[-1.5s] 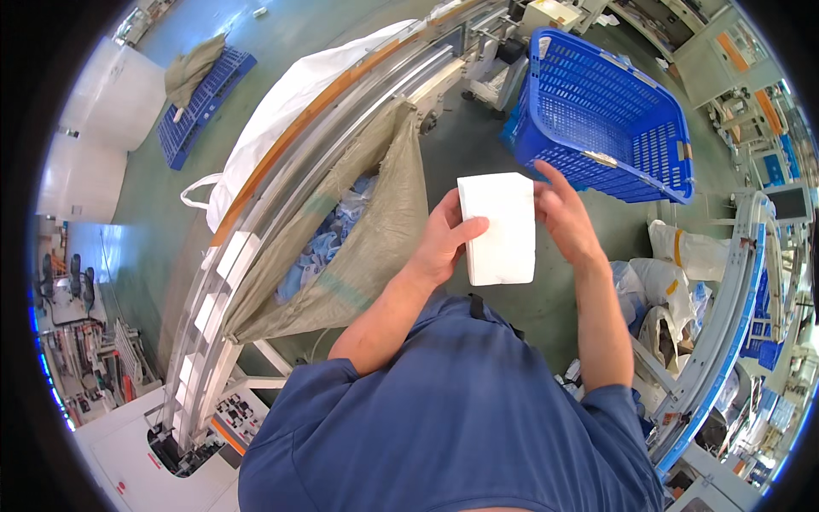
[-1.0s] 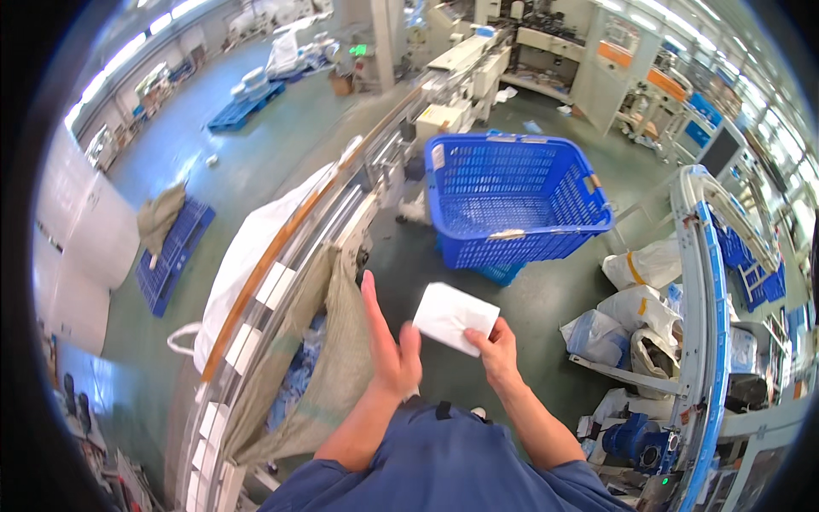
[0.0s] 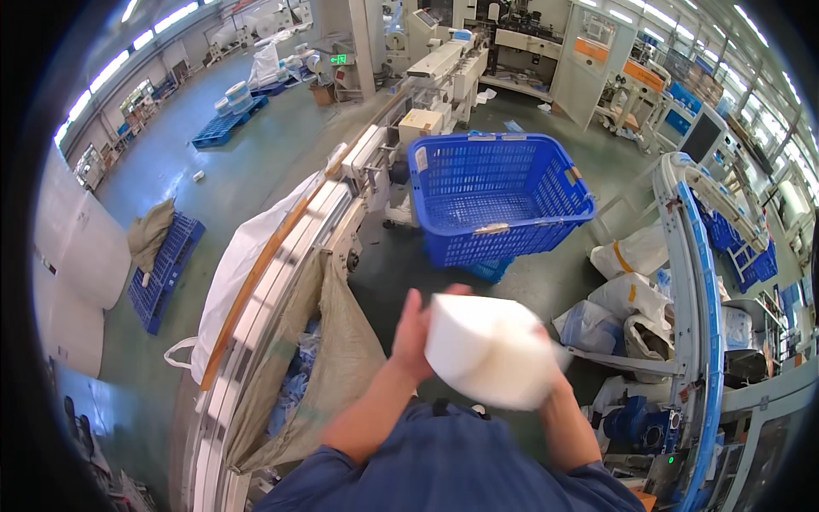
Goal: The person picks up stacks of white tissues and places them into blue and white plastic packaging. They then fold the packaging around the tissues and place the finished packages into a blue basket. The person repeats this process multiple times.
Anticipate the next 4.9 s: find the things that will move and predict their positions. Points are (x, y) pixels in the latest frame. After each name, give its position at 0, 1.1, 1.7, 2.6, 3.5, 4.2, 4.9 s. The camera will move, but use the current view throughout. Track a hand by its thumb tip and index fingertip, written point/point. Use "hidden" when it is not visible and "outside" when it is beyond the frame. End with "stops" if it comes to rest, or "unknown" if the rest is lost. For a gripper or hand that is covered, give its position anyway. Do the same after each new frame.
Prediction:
white tissue stack: (493, 349) (459, 336) (532, 359) (442, 317) (420, 343) (401, 338) (385, 337)
left hand: (416, 293)/(461, 291) (405, 293)/(460, 281) (404, 308)/(443, 307) (346, 312)/(377, 296) (341, 337)/(379, 324) (343, 347)/(357, 339) (323, 349)/(321, 350)
right hand: (522, 332)/(514, 321) (493, 356)/(492, 338) (509, 335)/(493, 327) (442, 343)/(441, 311) (417, 336)/(415, 324) (384, 334)/(385, 324) (340, 296)/(338, 297)

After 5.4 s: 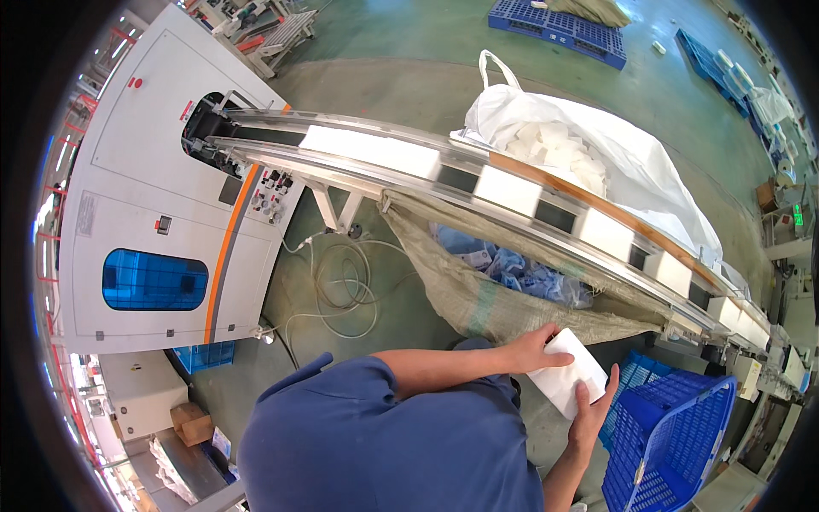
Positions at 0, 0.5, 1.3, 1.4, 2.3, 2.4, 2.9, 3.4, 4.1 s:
white tissue stack: (567, 372) (514, 268) (554, 214) (554, 214) hidden hidden hidden hidden hidden
empty blue plastic basket: (665, 442) (665, 442) (665, 442) (665, 442) (667, 457) (676, 466) (702, 504) outside outside
left hand: (569, 358)/(565, 338) (504, 238)/(514, 232) (486, 150)/(479, 159) (542, 224)/(538, 230) (673, 405)/(674, 387) (692, 427)/(694, 406) (740, 478)/(747, 463) (740, 499)/(742, 492) outside
right hand: (588, 386)/(615, 365) (580, 381)/(594, 361) (561, 472)/(565, 474) (553, 483)/(553, 486) outside outside outside outside outside

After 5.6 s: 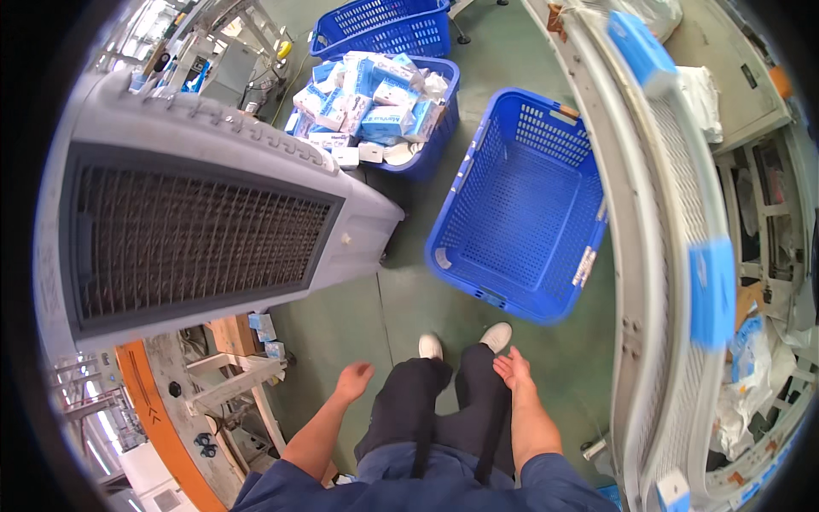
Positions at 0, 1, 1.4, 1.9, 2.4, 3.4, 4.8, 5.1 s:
empty blue plastic basket: (522, 205) (565, 232) (574, 240) (572, 234) (546, 190) stops
blue basket full of tissue packs: (375, 113) (382, 114) (377, 119) (386, 126) (389, 123) (392, 127) (434, 155) (434, 157)
blue and white tissue pack: (343, 157) (343, 157) (343, 157) (343, 157) (337, 159) (364, 143) stops
left hand: (372, 368)/(368, 365) (418, 156)/(413, 153) (424, 159)/(423, 156) (438, 194)/(437, 189) (344, 171)/(346, 176) (375, 144)/(372, 155) (382, 191)/(358, 187) (339, 119)/(325, 117)
right hand: (512, 345)/(508, 353) (592, 341)/(581, 344) (605, 350)/(596, 352) (588, 341)/(577, 338) (518, 293)/(524, 290) (457, 179)/(454, 180) (520, 241)/(510, 243) (531, 245)/(522, 249)

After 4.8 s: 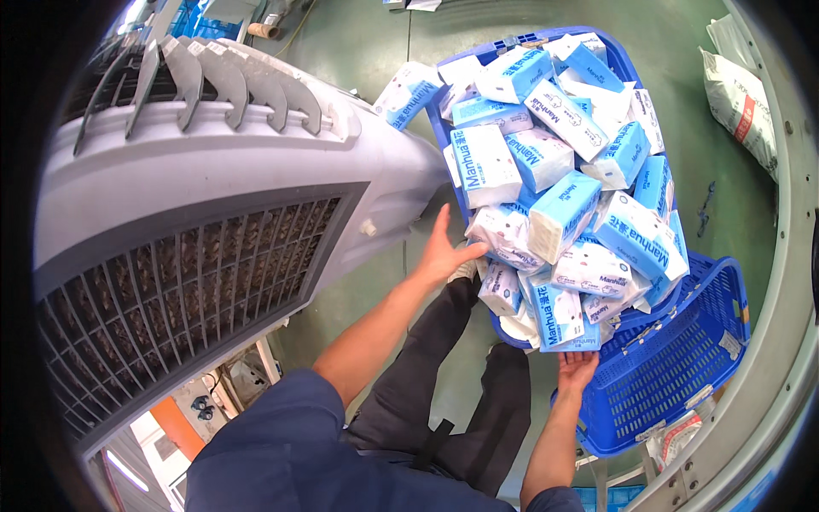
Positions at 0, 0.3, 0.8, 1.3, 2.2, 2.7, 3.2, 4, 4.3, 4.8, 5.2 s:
blue basket full of tissue packs: (563, 189) (559, 188) (560, 186) (556, 181) (572, 215) (547, 218) (554, 208) (568, 217) (572, 209) (578, 236) (526, 257)
blue and white tissue pack: (407, 95) hidden hidden hidden (433, 107) (409, 51) (601, 111) (675, 304) stops
left hand: (481, 245)/(445, 206) (456, 92)/(430, 74) (461, 97)/(440, 101) (435, 84)/(423, 104) (443, 107)/(409, 106) (418, 66)/(388, 58) (576, 101)/(603, 89) (359, 418)/(358, 407) (409, 480)/(407, 474) (499, 502)/(496, 496) (556, 474)/(548, 468)
right hand: (598, 351)/(586, 340) (604, 362)/(592, 351) (616, 339)/(597, 324) (621, 335)/(598, 321) (615, 363)/(600, 356) (599, 391)/(587, 381) (598, 370)/(581, 361) (570, 334)/(568, 332) (560, 328)/(558, 326) (515, 364)/(508, 366) (680, 314)/(674, 315)

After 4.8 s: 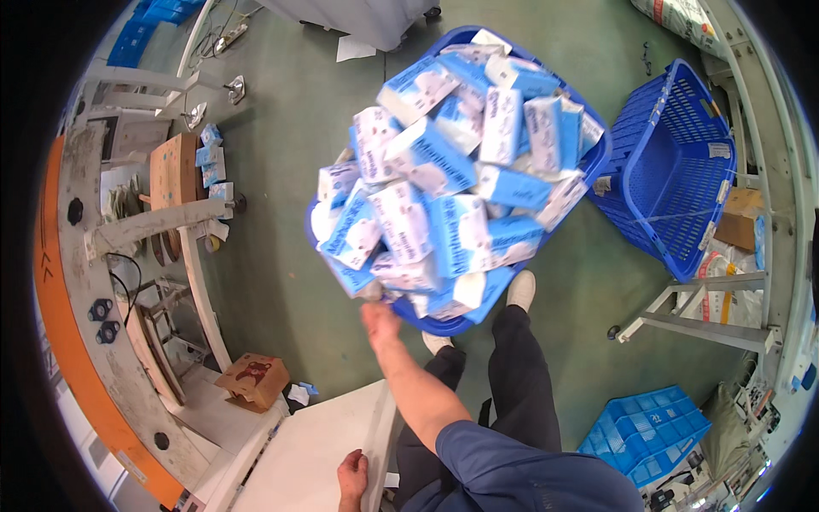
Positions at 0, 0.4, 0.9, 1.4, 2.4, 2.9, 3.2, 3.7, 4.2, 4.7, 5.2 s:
empty blue plastic basket: (668, 169) (668, 169) (668, 169) (668, 169) (622, 68) outside outside outside outside outside outside
blue basket full of tissue packs: (454, 179) (398, 197) stops
left hand: (372, 461)/(370, 455) (426, 432)/(418, 426) (520, 390)/(504, 381) (491, 235)/(469, 237) (387, 114)/(373, 139) outside outside unknown
right hand: (384, 308)/(378, 312) (567, 265)/(560, 267) (643, 268)/(636, 270) (647, 227)/(639, 227) (587, 11)/(587, 18) outside outside outside outside outside outside

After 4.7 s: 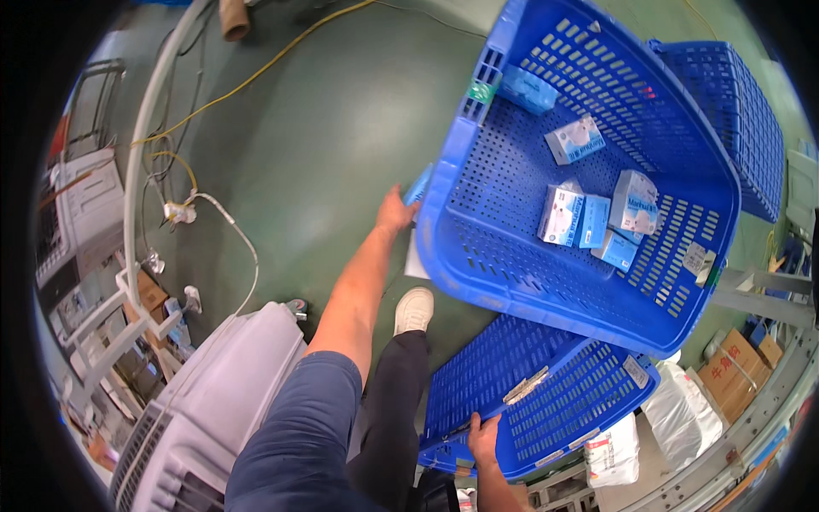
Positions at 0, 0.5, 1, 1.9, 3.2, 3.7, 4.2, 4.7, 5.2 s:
empty blue plastic basket: (535, 397) (544, 408) (551, 388) (570, 219) stops
blue and white tissue pack: (418, 188) (381, 233) (330, 377) (377, 488) outside outside (303, 509) (289, 488) (314, 459)
left hand: (417, 200)/(398, 189) (388, 244)/(365, 236) (333, 403)/(315, 389) outside outside outside outside outside outside
right hand: (474, 414)/(491, 405) (477, 422)/(490, 424) (542, 389)/(542, 391) (525, 501)/(510, 458) outside outside outside outside (318, 488)/(333, 479)

